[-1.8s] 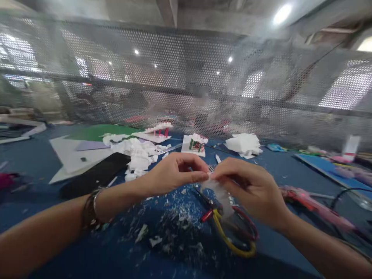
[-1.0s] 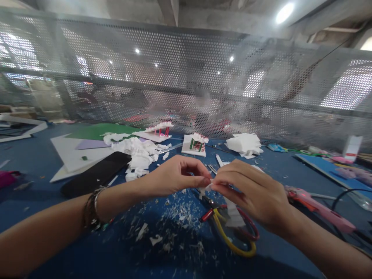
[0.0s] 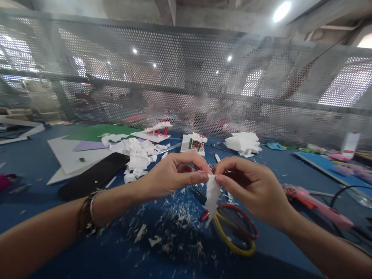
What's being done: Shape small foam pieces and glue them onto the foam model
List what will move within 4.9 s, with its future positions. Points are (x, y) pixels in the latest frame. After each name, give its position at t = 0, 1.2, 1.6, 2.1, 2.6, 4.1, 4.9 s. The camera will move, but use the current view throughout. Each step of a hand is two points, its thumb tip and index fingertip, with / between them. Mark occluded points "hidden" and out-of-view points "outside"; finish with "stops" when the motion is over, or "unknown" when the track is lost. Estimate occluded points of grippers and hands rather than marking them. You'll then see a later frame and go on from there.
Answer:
small white foam strip: (212, 195) (224, 205) (218, 204) (213, 207) (219, 192) (210, 195) (210, 199)
left hand: (210, 177)/(210, 179) (203, 180)/(202, 184) (201, 182)/(203, 184) (203, 189)/(203, 186) (210, 169)/(212, 166) (203, 167)/(203, 167) (208, 176)/(210, 177)
right hand: (216, 176)/(217, 182) (213, 186)/(207, 191) (207, 189)/(208, 190) (207, 190)/(208, 189) (212, 167)/(218, 169) (210, 178)/(208, 177) (213, 186)/(212, 178)

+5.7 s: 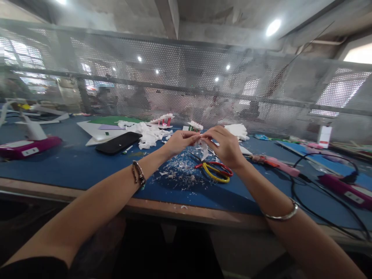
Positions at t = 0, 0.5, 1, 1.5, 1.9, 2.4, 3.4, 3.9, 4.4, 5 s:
small white foam strip: (205, 149) (207, 150) (204, 149) (205, 149) (202, 149) (201, 150) (202, 150) (203, 147) (200, 142) (201, 139)
left hand: (200, 138)/(202, 142) (202, 139)/(205, 141) (202, 138)/(206, 139) (201, 138)/(204, 141) (204, 138)/(195, 144) (203, 137)/(200, 138) (201, 137)/(199, 144) (201, 137)/(198, 144) (201, 137)/(202, 142) (200, 138)/(199, 146)
right hand: (203, 140)/(200, 142) (203, 137)/(206, 139) (203, 137)/(205, 138) (204, 136)/(207, 138) (202, 136)/(202, 136) (203, 136)/(204, 138) (205, 137)/(206, 133) (204, 138)/(202, 137) (203, 138)/(202, 137) (205, 139)/(203, 141)

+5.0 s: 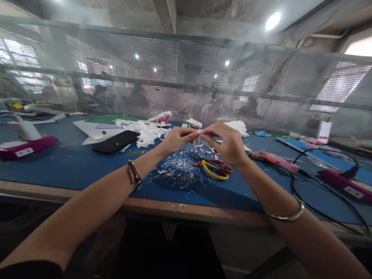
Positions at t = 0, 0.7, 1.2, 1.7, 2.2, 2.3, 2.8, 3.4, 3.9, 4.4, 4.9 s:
left hand: (199, 135)/(198, 143) (202, 140)/(199, 147) (201, 133)/(201, 139) (202, 134)/(204, 135) (201, 134)/(202, 132) (200, 134)/(202, 132) (200, 135)/(203, 134) (202, 135)/(207, 137) (203, 136)/(202, 141) stops

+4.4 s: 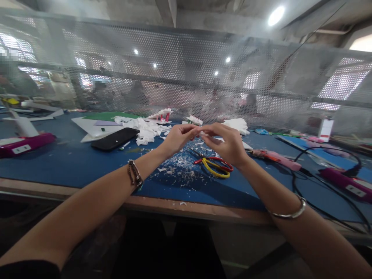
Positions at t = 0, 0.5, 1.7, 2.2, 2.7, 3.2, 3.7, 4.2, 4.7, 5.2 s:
left hand: (201, 130)/(202, 136) (202, 132)/(200, 138) (203, 132)/(203, 140) (201, 131)/(198, 141) (201, 134)/(198, 143) (203, 136)/(200, 144) (203, 138)/(197, 147) (203, 135)/(200, 143) (204, 133)/(204, 144) (202, 133)/(201, 140)
right hand: (205, 136)/(198, 134) (205, 135)/(203, 137) (204, 131)/(202, 130) (206, 136)/(202, 135) (207, 138)/(202, 135) (206, 139)/(202, 139) (203, 139)/(205, 139) (203, 133)/(204, 133) (203, 133)/(203, 133) (207, 137)/(202, 136)

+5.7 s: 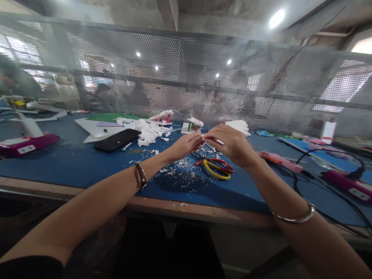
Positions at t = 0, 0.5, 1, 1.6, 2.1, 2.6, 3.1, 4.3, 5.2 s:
right hand: (206, 141)/(202, 143) (205, 136)/(208, 137) (204, 134)/(204, 135) (207, 137)/(202, 132) (207, 139)/(198, 136) (206, 140)/(201, 141) (206, 137)/(204, 138) (205, 136)/(203, 134) (206, 137)/(205, 131)

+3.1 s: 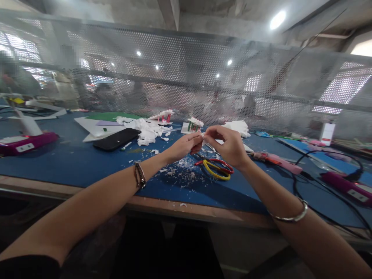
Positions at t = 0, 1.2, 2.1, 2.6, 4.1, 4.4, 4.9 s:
left hand: (205, 137)/(199, 145) (204, 135)/(200, 145) (205, 135)/(203, 138) (204, 135)/(200, 136) (207, 139)/(205, 134) (201, 132)/(203, 129) (203, 139)/(202, 152)
right hand: (206, 138)/(205, 138) (205, 137)/(203, 134) (206, 137)/(206, 131) (206, 140)/(208, 133) (208, 137)/(209, 135) (211, 136)/(212, 128) (213, 135)/(209, 133)

